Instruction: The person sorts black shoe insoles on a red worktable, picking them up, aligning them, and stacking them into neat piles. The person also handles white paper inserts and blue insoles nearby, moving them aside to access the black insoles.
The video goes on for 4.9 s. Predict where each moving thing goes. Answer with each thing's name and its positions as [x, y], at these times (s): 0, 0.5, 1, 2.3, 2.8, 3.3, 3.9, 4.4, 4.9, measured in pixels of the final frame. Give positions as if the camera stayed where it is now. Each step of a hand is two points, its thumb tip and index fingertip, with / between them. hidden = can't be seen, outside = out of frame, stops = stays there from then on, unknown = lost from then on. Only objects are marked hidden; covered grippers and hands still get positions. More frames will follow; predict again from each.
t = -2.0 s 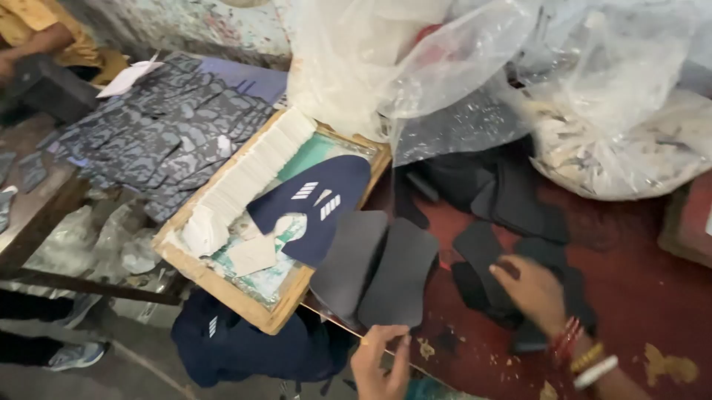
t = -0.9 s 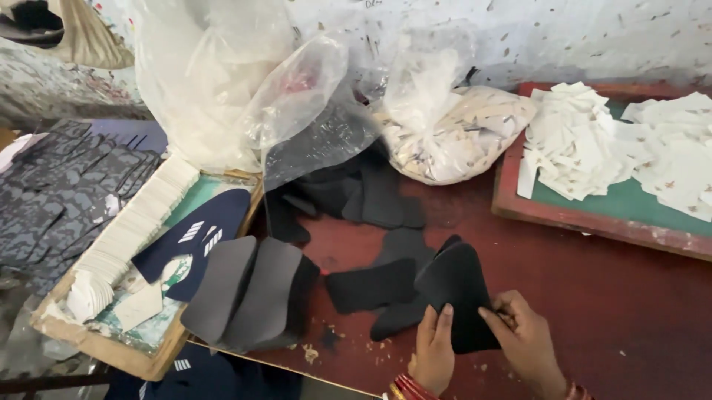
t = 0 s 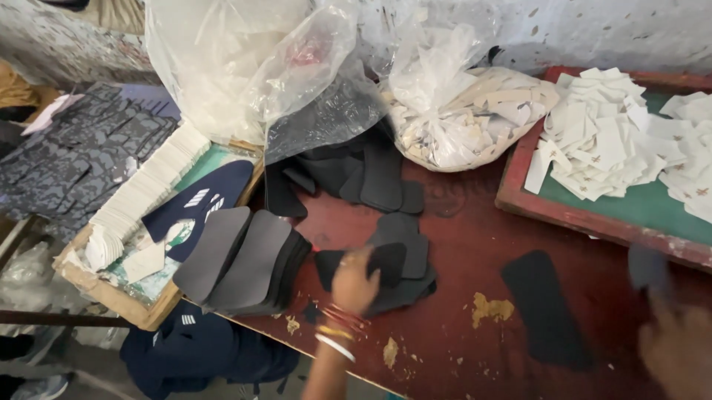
black insole piece: [649, 272] [644, 308] [644, 308] [644, 308] hidden hidden hidden hidden hidden
black insole piece: [362, 267] [381, 260] [430, 284] [475, 299] [639, 294] [643, 324] stops
black insole piece: [400, 296] [395, 289] [439, 323] [488, 350] [480, 328] [498, 310] [507, 299] stops
black insole piece: hidden hidden hidden [406, 304] [406, 304] [406, 304] [416, 303] [458, 282] [517, 273]
left hand: [378, 271]/[369, 246] [371, 276]/[367, 246] [428, 306]/[431, 288] [466, 310]/[480, 315] [465, 306]/[491, 311] [466, 305]/[468, 281] [393, 308]/[395, 300] [436, 319]/[443, 304] [411, 307]/[414, 293]
right hand: [624, 323]/[640, 294] [526, 287]/[527, 275] [480, 298]/[476, 290] [590, 304]/[592, 302] [650, 305]/[665, 297] [519, 317]/[530, 297] [418, 305]/[424, 300] [467, 290]/[462, 288] [530, 312]/[531, 298]

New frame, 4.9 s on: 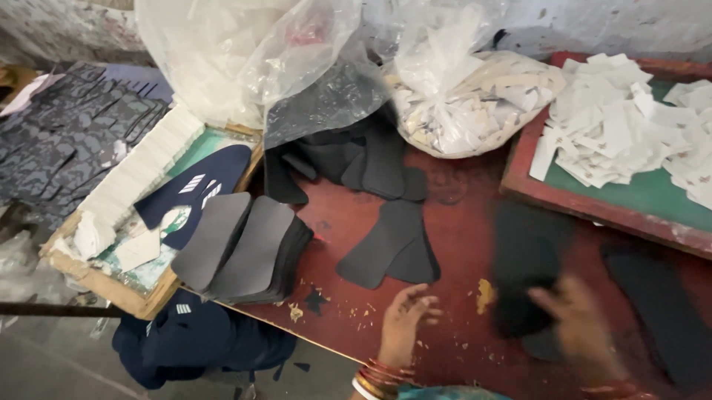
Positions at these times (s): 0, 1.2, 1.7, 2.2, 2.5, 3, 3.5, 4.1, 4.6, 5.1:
black insole piece: [528, 267] [636, 306] stops
black insole piece: [378, 244] [439, 302] [541, 300] [547, 296] [547, 296] hidden hidden hidden hidden hidden
black insole piece: [416, 256] [416, 256] [416, 256] [404, 242] [437, 289] [535, 284] stops
black insole piece: hidden hidden hidden hidden [410, 231] [417, 261] [417, 263] [437, 276] [494, 287] [463, 303]
black insole piece: hidden hidden hidden hidden [398, 257] [415, 280] [424, 295] [432, 312] [430, 302] [427, 302]
left hand: [425, 301]/[427, 287] [424, 295]/[437, 274] [425, 242]/[374, 214] [415, 269]/[381, 232] [435, 288]/[434, 280] [402, 264]/[386, 265] [409, 274]/[391, 259] [421, 290]/[427, 278] [389, 279]/[418, 262] [402, 287]/[424, 282]
right hand: [540, 305]/[541, 292] [489, 295]/[474, 271] [538, 293]/[554, 260] [501, 291]/[501, 275] [473, 297]/[473, 282] [491, 281]/[493, 263] [422, 271]/[438, 257] [461, 271]/[469, 257] [518, 272]/[523, 261] [488, 294]/[491, 282]

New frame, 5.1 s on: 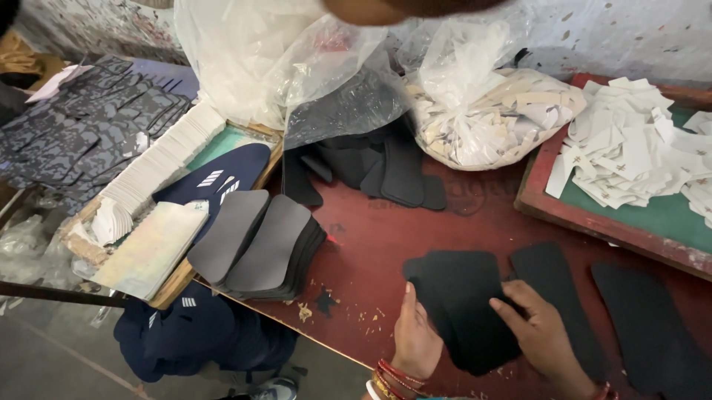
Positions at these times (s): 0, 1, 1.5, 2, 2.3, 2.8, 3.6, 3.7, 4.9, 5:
black insole piece: [473, 309] [602, 277] [643, 317] [655, 297] [651, 302] [652, 313] [652, 313] [652, 313] [652, 313] hidden
black insole piece: [436, 306] [579, 303] [601, 290] [601, 290] [601, 290] [601, 290] [601, 290] [601, 290] [601, 290] hidden
black insole piece: [403, 170] [403, 170] [403, 170] [398, 173] [404, 173] [435, 225] [464, 279] [464, 279] [520, 290] [586, 283]
black insole piece: hidden hidden hidden hidden hidden hidden hidden hidden [461, 273] [468, 286]
left hand: [410, 290]/[433, 287] [403, 285]/[418, 279] [399, 270]/[402, 264] [401, 200]/[385, 187] [407, 193]/[379, 176] [445, 252]/[437, 236] [463, 302]/[474, 291] [468, 303]/[476, 296] [479, 299]/[489, 293] [469, 289]/[488, 283]
right hand: [497, 303]/[500, 291] [627, 284]/[649, 273] [665, 315]/[695, 300] [641, 320]/[656, 313] [639, 327]/[649, 319] [592, 299]/[599, 290] [499, 302]/[507, 283] [496, 304]/[506, 281] [525, 315]/[538, 294] [599, 298]/[619, 293]

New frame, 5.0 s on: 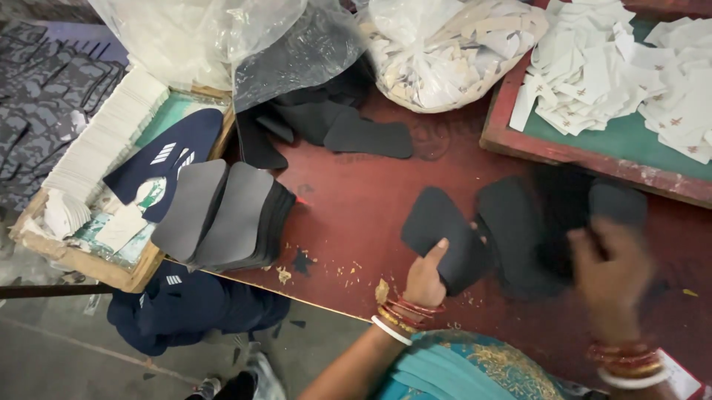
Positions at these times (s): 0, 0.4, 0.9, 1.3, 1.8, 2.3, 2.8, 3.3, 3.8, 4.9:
black insole piece: [562, 222] [627, 242] [627, 242] [627, 242] hidden hidden hidden hidden hidden hidden
black insole piece: [445, 239] [462, 238] [453, 240] [519, 234] [519, 231] [519, 231] [519, 231] [519, 231] [519, 231] hidden
black insole piece: hidden hidden [437, 217] [420, 238] [594, 212] [631, 245] [631, 245] [631, 245] [631, 245] hidden
black insole piece: [369, 137] [369, 137] [369, 137] [369, 137] [369, 137] [379, 135] [422, 224] [414, 272] [449, 271] [521, 233]
black insole piece: hidden hidden hidden hidden hidden [327, 123] [384, 166] [392, 179] stops
black insole piece: hidden hidden hidden hidden hidden hidden [367, 175] [381, 202] stops
left hand: [446, 241]/[466, 232] [464, 250]/[478, 233] [463, 252]/[479, 230] [415, 233]/[441, 222] [427, 244]/[419, 223] [381, 143]/[378, 116] [421, 235]/[426, 207] [390, 280]/[387, 266] [456, 278]/[462, 259] [386, 190]/[357, 191]
right hand: [575, 233]/[595, 225] [511, 248]/[512, 233] [479, 262]/[489, 239] [546, 237]/[554, 219] [602, 230]/[611, 207] [588, 255]/[589, 243] [506, 248]/[502, 238] [428, 255]/[434, 245] [464, 255]/[464, 250] [548, 231]/[563, 200]

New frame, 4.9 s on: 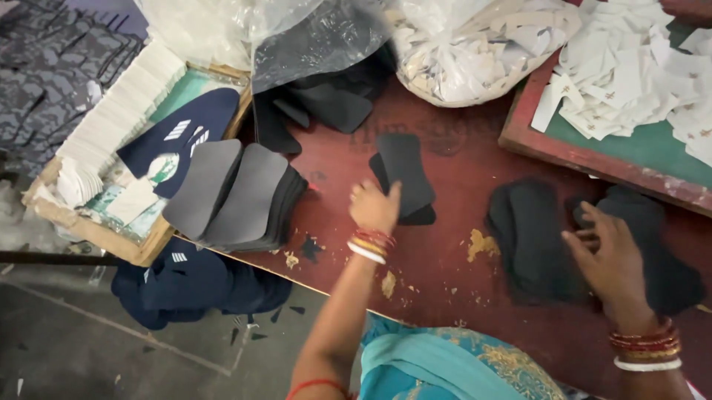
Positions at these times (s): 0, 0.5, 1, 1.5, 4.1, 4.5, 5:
black insole piece: [405, 172] [421, 175] [499, 225] [636, 249] hidden hidden hidden
black insole piece: [400, 200] [413, 208] [486, 253] [523, 248] hidden hidden hidden
black insole piece: hidden hidden hidden hidden [386, 147] [412, 206] [404, 208]
bunch of black insole pieces: hidden hidden hidden hidden [353, 163] [364, 223] [362, 228]
black insole piece: hidden hidden hidden hidden [401, 123] [434, 156] [434, 156]
left hand: [399, 184]/[369, 184] [407, 183]/[389, 173] [483, 237]/[484, 232] [491, 238]/[500, 234] [356, 177]/[324, 148] [385, 246]/[360, 225] [380, 252]/[358, 232]
right hand: [565, 235]/[582, 204] [512, 234]/[510, 218] [515, 233]/[523, 234] [626, 246]/[649, 226] [602, 241]/[600, 239] [463, 224]/[458, 214] [429, 211]/[414, 199]

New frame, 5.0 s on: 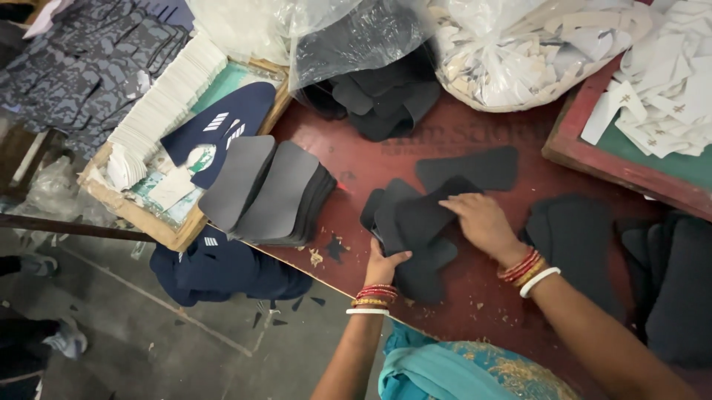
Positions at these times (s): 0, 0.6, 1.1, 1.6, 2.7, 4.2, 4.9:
black insole piece: [436, 211] [457, 254] [549, 256] [601, 264] hidden hidden hidden
black insole piece: [395, 217] [419, 234] [445, 253] [453, 256] [537, 265] hidden hidden
bunch of black insole pieces: [392, 228] [424, 212] [420, 210] [433, 206] [456, 224] [503, 268] [488, 266]
left hand: [408, 254]/[387, 231] [445, 263]/[421, 231] [446, 264]/[423, 235] [441, 256]/[428, 229] [458, 250]/[457, 238] [488, 264]/[497, 263] [463, 248]/[477, 252]
right hand: [462, 216]/[447, 203] [459, 258]/[463, 228] [567, 242]/[574, 217] [622, 257]/[627, 225] [572, 252]/[582, 254] [510, 259]/[520, 237] [523, 247]/[541, 240]

